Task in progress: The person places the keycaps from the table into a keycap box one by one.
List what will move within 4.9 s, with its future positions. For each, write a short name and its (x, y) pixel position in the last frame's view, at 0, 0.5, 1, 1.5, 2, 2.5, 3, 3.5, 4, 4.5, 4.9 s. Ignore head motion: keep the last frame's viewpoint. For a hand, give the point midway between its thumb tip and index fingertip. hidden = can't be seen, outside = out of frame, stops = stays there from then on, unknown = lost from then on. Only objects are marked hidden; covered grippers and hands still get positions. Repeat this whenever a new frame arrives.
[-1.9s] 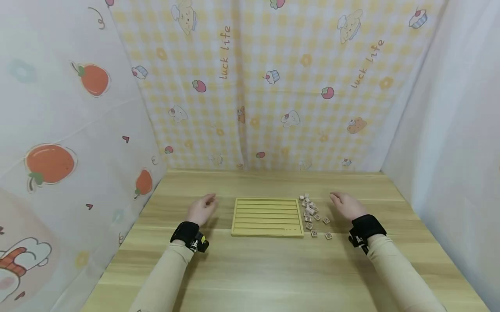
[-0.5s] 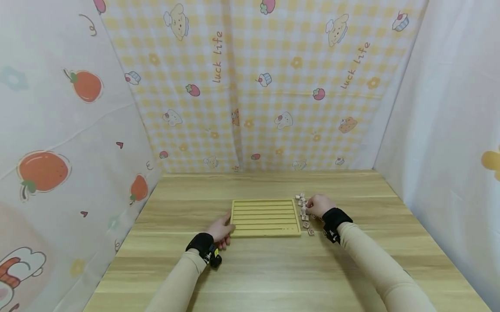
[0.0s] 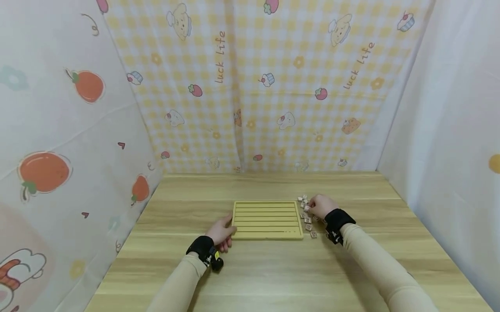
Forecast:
pale pink keycap: (307, 209) (299, 202) (276, 200) (252, 200) (241, 203) stops
right hand: (306, 210) (299, 205) (275, 201) (251, 202) (240, 205) stops

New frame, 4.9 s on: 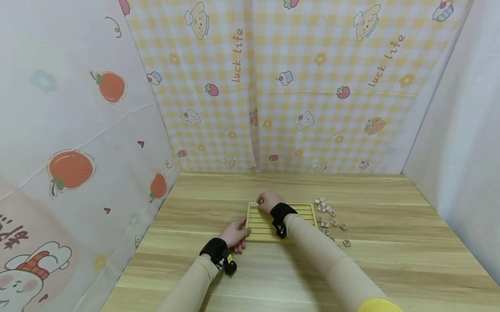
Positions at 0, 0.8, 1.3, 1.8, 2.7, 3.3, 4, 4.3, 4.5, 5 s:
pale pink keycap: hidden hidden (331, 210) (329, 209) (299, 197) (274, 203) (264, 205) stops
right hand: (255, 206) (317, 199) (331, 212) (328, 211) (297, 198) (271, 206) (261, 209) stops

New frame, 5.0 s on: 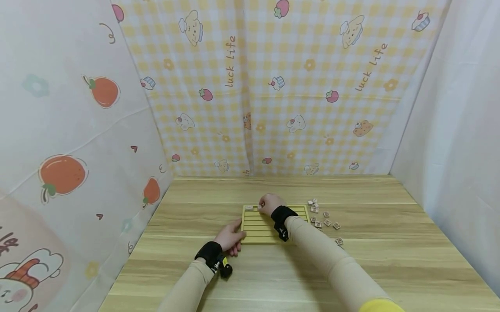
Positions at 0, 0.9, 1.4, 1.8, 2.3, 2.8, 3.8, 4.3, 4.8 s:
pale pink keycap: hidden hidden hidden hidden (314, 208) (315, 200) (301, 203) (277, 204) (268, 207)
right hand: (257, 209) (267, 203) (315, 203) (323, 212) (313, 212) (312, 202) (296, 206) (274, 206) (265, 211)

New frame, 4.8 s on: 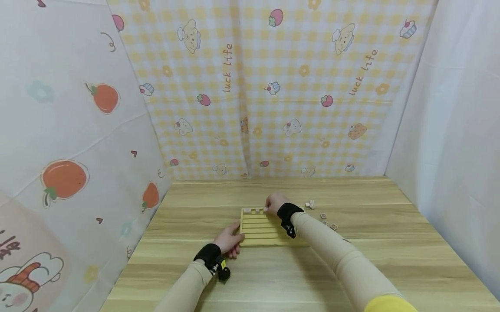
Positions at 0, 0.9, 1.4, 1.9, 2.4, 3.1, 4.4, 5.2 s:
pale pink keycap: hidden hidden hidden hidden (318, 205) (309, 205) (303, 200) (301, 199)
right hand: (263, 213) (262, 213) (277, 207) (320, 212) (319, 209) (308, 206) (300, 201) (296, 204)

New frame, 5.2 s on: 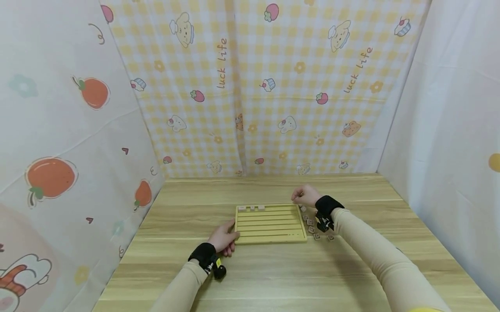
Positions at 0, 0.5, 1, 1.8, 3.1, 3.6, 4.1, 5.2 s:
pale pink keycap: (296, 197) (287, 200) (283, 197) (270, 206) stops
right hand: (292, 202) (284, 201) (277, 197) (267, 209) (268, 209) (302, 202) (312, 209) (304, 210)

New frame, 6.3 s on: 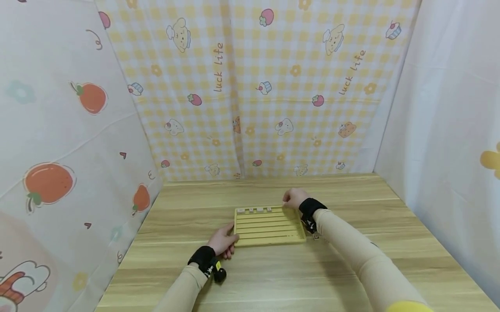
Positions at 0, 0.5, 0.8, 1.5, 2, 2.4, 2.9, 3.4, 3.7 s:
right hand: (282, 205) (273, 209) (274, 210) (274, 210) (283, 202) (294, 204) stops

